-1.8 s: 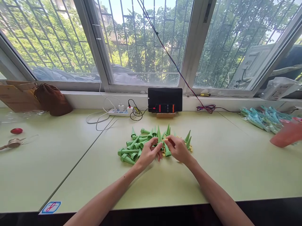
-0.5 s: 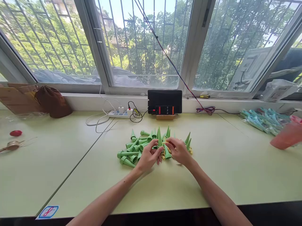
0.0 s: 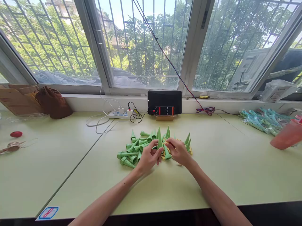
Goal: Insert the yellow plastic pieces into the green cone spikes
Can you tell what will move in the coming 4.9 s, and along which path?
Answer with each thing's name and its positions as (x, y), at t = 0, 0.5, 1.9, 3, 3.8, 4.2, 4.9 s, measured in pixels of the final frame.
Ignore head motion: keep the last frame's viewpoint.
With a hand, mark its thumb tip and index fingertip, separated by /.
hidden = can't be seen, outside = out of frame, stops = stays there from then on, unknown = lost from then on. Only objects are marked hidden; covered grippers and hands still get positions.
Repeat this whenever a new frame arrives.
green cone spike: (160, 139) (161, 140) (158, 138) (163, 146) (159, 140) stops
right hand: (167, 143)/(168, 148) (167, 143)/(170, 150) (165, 146)/(163, 141) (168, 143)/(172, 150) (165, 145)/(163, 144) (166, 144)/(166, 149) (167, 142)/(168, 149)

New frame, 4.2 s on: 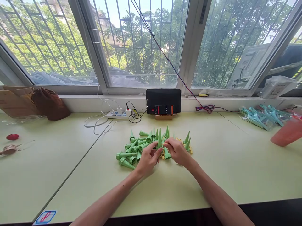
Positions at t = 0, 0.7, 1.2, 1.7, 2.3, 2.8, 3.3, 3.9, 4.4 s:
left hand: (163, 149)/(161, 148) (163, 148)/(163, 150) (162, 148)/(162, 149) (163, 150)/(161, 149) (162, 147)/(160, 152) (162, 148)/(158, 154) stops
right hand: (165, 144)/(165, 149) (166, 142)/(168, 149) (166, 143)/(165, 148) (166, 143)/(166, 147) (166, 144)/(161, 140) (164, 146)/(161, 143) (165, 146)/(161, 143) (164, 146)/(161, 145) (165, 145)/(168, 153)

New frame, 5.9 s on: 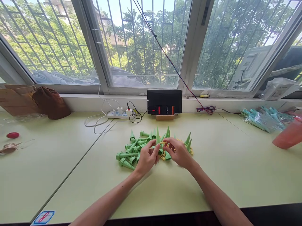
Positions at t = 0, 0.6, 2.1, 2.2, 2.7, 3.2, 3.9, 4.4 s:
green cone spike: (158, 138) (158, 139) (161, 141) (161, 141) (162, 143) stops
left hand: (160, 146)/(160, 142) (160, 146)/(160, 144) (162, 149)/(161, 146) stops
right hand: (165, 147)/(163, 143) (165, 147)/(163, 145) (167, 145)/(169, 152) (167, 144)/(171, 152) stops

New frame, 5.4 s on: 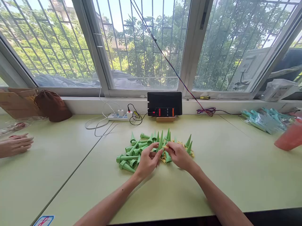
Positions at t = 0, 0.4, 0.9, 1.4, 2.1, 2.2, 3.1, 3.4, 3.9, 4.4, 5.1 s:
green cone spike: (161, 142) (161, 143) (162, 144) (159, 140) (163, 150) (164, 149) (162, 143) (162, 147) (159, 140) (161, 143) (165, 147)
left hand: (163, 150)/(161, 147) (162, 151)/(161, 146) (163, 152)/(162, 145) (161, 148)/(159, 144) (164, 155)/(165, 151) (164, 155)/(166, 151) (162, 151)/(161, 147) (162, 151)/(163, 146) (161, 147)/(159, 145) (163, 152)/(161, 149) (162, 150)/(160, 141)
right hand: (166, 148)/(170, 154) (167, 148)/(173, 154) (166, 146)/(172, 156) (165, 148)/(163, 146) (167, 147)/(173, 154) (167, 146)/(173, 154) (166, 148)/(169, 155) (166, 148)/(171, 156) (164, 148)/(165, 151) (166, 148)/(170, 155) (170, 142)/(175, 152)

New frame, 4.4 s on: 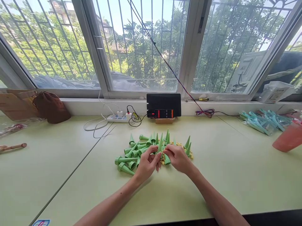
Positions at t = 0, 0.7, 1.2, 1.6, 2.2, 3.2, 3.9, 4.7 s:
green cone spike: (160, 145) (164, 149) (163, 156) (163, 153) (163, 150) (163, 153) (165, 155) (165, 155)
left hand: (161, 154)/(160, 150) (161, 151)/(158, 143) (163, 152)/(161, 162) (160, 158)/(165, 158) (159, 149)/(159, 161) (159, 158)/(166, 152) (164, 151)/(165, 163) (160, 158)/(167, 151)
right hand: (165, 150)/(169, 157) (168, 144)/(174, 153) (168, 147)/(172, 155) (166, 147)/(173, 156) (169, 145)/(175, 154) (166, 149)/(173, 157) (168, 147)/(174, 155) (166, 148)/(173, 157)

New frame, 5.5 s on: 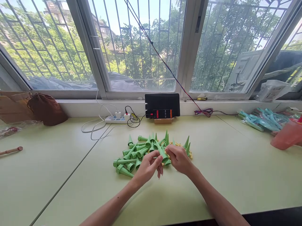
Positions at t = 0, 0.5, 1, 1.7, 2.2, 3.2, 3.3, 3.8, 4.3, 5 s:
green cone spike: (161, 151) (163, 154) (165, 151) (161, 153) (165, 150) (161, 149) (161, 149) (160, 147) (160, 148) (159, 167)
left hand: (163, 156)/(163, 162) (161, 161)/(166, 160) (161, 152)/(160, 147) (164, 160)/(163, 150) (160, 151)/(159, 155) (163, 158)/(164, 155) (163, 156)/(164, 153) (162, 153)/(163, 159) (164, 154)/(163, 155) (161, 165)/(163, 157)
right hand: (167, 149)/(172, 157) (166, 149)/(173, 157) (169, 145)/(175, 154) (165, 150)/(172, 158) (169, 146)/(175, 154) (165, 148)/(174, 156) (165, 149)/(173, 157) (163, 155)/(172, 160) (163, 152)/(171, 159) (167, 147)/(173, 155)

